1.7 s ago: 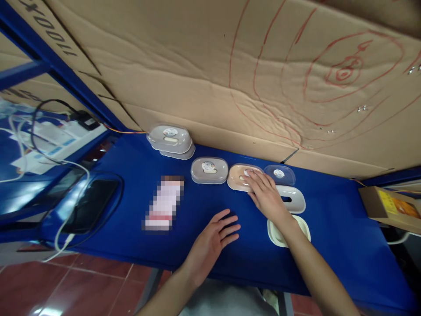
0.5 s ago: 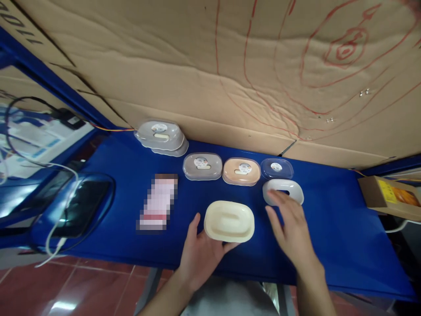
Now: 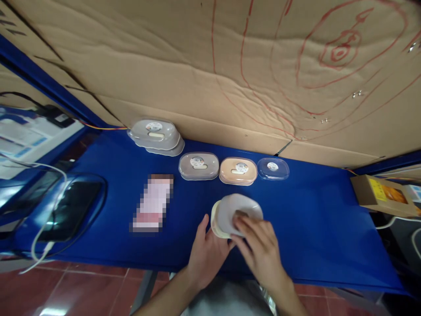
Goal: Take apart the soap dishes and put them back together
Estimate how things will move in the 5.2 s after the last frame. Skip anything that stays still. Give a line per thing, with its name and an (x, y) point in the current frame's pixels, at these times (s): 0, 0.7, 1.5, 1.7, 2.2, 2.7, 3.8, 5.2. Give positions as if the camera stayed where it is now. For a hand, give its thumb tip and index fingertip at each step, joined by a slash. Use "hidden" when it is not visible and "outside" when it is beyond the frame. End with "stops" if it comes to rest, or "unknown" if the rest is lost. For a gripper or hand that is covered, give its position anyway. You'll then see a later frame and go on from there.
light gray slotted soap tray: (239, 214) (225, 218) (233, 220) (234, 227) (228, 229) (237, 235) (231, 225) (242, 184)
taupe slotted soap tray: (199, 167) (199, 167) (199, 167) (199, 167) (199, 167) (199, 167) (199, 167) (206, 171)
clear lid with sticker: (273, 168) (273, 168) (268, 207) (240, 230) (234, 233) (240, 237) (239, 228) (243, 180)
cream soap dish base: (220, 222) (224, 218) (233, 221) hidden hidden hidden hidden hidden
left hand: (210, 215)/(230, 208) (215, 219)/(220, 203) (220, 213)/(228, 205) (221, 216)/(236, 214) (216, 221)/(230, 213) (214, 224)/(236, 214) (221, 219)/(227, 207) (207, 181)/(206, 168)
right hand: (238, 234)/(235, 220) (232, 240)/(224, 223) (261, 218)/(260, 195) (242, 247)/(230, 222) (233, 251)/(223, 230) (239, 260)/(229, 239) (235, 244)/(235, 209) (242, 195)/(240, 176)

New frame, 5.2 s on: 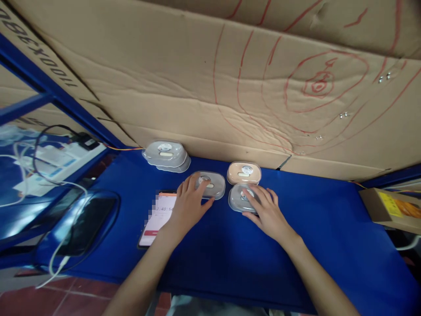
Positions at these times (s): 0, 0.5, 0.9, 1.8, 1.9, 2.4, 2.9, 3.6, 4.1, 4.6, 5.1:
light gray slotted soap tray: (245, 198) (250, 196) (251, 196) (251, 196) (251, 196) (251, 196) (251, 196) (249, 197) (255, 212) (274, 201) (291, 201)
taupe slotted soap tray: (210, 186) (214, 198) (217, 219) (221, 228) (219, 229) (213, 223) (214, 211) (204, 210) stops
peach slotted soap tray: (244, 174) (244, 174) (244, 174) (244, 174) (244, 174) (244, 174) (244, 174) (244, 174) (244, 174) (245, 173) (249, 196)
clear lid with sticker: (245, 195) (250, 193) (250, 193) (250, 193) (250, 193) (250, 193) (250, 193) (249, 193) (255, 208) (275, 197) (292, 198)
clear lid with sticker: (209, 183) (213, 194) (215, 215) (209, 183) stops
clear lid with sticker: (245, 170) (245, 170) (245, 170) (245, 170) (245, 170) (245, 170) (245, 170) (245, 170) (245, 170) (246, 169) (251, 193)
cream soap dish base: hidden hidden hidden (218, 230) (216, 230) (226, 247) (226, 254) (215, 241) (209, 242) stops
left hand: (210, 196)/(210, 183) (207, 210)/(213, 195) (211, 232)/(215, 201) (218, 247)/(222, 213) (218, 248)/(220, 214) (212, 237)/(209, 212) (211, 225)/(213, 207) (209, 249)/(218, 231) (245, 257)/(252, 236) (241, 197)/(249, 183) (246, 205)/(249, 188)
right hand: (245, 210)/(242, 191) (240, 222)/(233, 207) (224, 256)/(220, 228) (233, 248)/(224, 225) (230, 253)/(225, 220) (234, 262)/(234, 212) (242, 275)/(224, 231) (254, 212)/(255, 190) (262, 229)/(262, 201) (278, 214)/(279, 190) (271, 217)/(273, 194)

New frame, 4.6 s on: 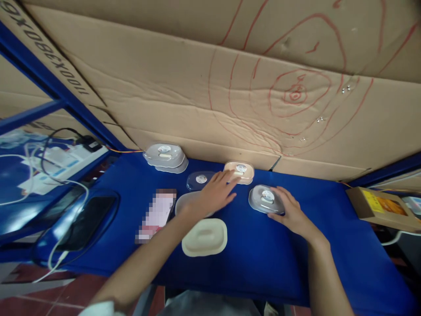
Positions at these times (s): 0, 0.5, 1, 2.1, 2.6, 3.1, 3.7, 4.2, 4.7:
light gray slotted soap tray: (266, 200) (281, 198) (281, 198) (281, 198) (281, 198) (281, 198) (281, 198) (280, 195) (246, 223)
peach slotted soap tray: (239, 174) (242, 195) (240, 201) (250, 199) (245, 194) (244, 192) (242, 200) stops
clear lid with sticker: (267, 197) (281, 195) (281, 195) (281, 195) (281, 195) (281, 195) (281, 195) (281, 191) (273, 190)
clear lid with sticker: (240, 170) (244, 192) (238, 176) stops
cream soap dish base: hidden hidden (241, 201) (241, 210) (243, 211) (246, 220) (247, 230) (245, 235) (245, 235)
left hand: (234, 195)/(242, 182) (239, 203)/(242, 187) (237, 185)/(235, 174) (250, 193)/(240, 204) (244, 192)/(242, 199) (248, 201)/(248, 186) (246, 211)/(245, 187) (254, 227)/(252, 199) (252, 240)/(236, 204)
right hand: (270, 212)/(271, 190) (262, 213)/(263, 191) (247, 222)/(238, 213) (257, 210)/(251, 203) (259, 219)/(251, 226) (250, 235)/(246, 234) (253, 229)/(249, 224) (279, 207)/(289, 184) (274, 209)/(270, 184)

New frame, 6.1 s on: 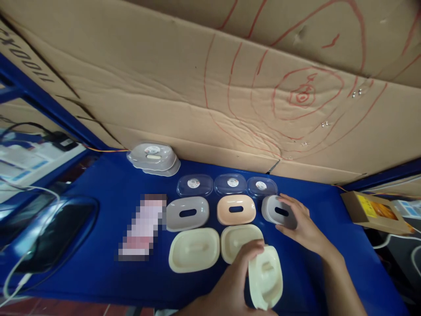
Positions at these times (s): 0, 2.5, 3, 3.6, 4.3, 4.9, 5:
light gray slotted soap tray: (280, 212) (271, 213) stops
cream soap dish base: (265, 277) (283, 251) stops
right hand: (278, 223)/(278, 202) (286, 210)/(282, 202) stops

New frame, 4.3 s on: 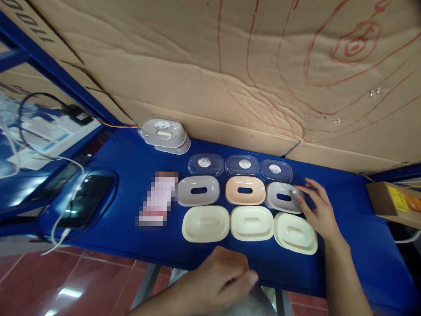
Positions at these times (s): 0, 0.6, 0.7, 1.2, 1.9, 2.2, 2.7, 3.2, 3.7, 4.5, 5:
taupe slotted soap tray: (198, 190) (198, 190) (198, 190) (198, 190) (198, 190) (198, 190) (198, 190) (206, 205) (205, 226) (205, 228) (205, 230)
clear lid with sticker: (206, 164) (206, 164) (206, 164) (206, 164) (206, 164) (206, 164) (206, 164) (206, 164) (206, 164) (204, 163) (209, 180)
left hand: (261, 282)/(242, 295) (245, 290)/(241, 290) (220, 264)/(229, 258) (192, 234)/(193, 233) (186, 235)/(185, 237) (188, 234)/(184, 240) (183, 224)/(186, 226) (193, 242)/(176, 219) (198, 243)/(194, 209) (201, 246)/(195, 211) (200, 248)/(196, 212)
right hand: (298, 198)/(296, 188) (297, 197)/(296, 188) (298, 197)/(296, 188) (268, 210)/(264, 205) (205, 205)/(200, 199) (209, 205)/(204, 200) (210, 203)/(205, 199) (225, 222)/(215, 218) (222, 244)/(213, 241) (210, 187)/(206, 173) (206, 198)/(202, 172)

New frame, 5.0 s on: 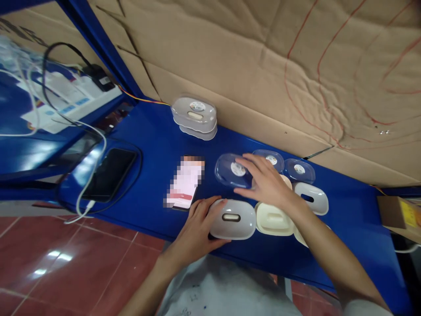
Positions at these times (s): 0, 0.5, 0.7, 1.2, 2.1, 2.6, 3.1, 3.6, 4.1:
taupe slotted soap tray: (232, 219) (233, 220) (232, 221) (232, 220) (230, 220) (229, 219) (231, 218) (236, 173) (240, 151)
clear lid with sticker: (234, 171) (238, 218) (234, 220) (233, 219) (230, 217) (230, 216) (231, 215) (236, 169) (241, 148)
cream soap dish base: (274, 219) (274, 219) (274, 219) (274, 219) (274, 219) (274, 219) (274, 219) (285, 221) (291, 222)
left hand: (225, 235)/(227, 201) (220, 231)/(223, 197) (225, 235)/(222, 199) (224, 236)/(222, 197) (220, 235)/(220, 198) (218, 235)/(224, 199) (222, 233)/(226, 200) (227, 183)/(230, 159) (268, 222)/(275, 197)
right hand: (237, 189)/(237, 162) (242, 239)/(240, 207) (240, 241)/(236, 211) (237, 239)/(232, 211) (231, 241)/(229, 208) (234, 235)/(228, 209) (235, 240)/(233, 206) (273, 230)/(268, 216) (281, 230)/(272, 217)

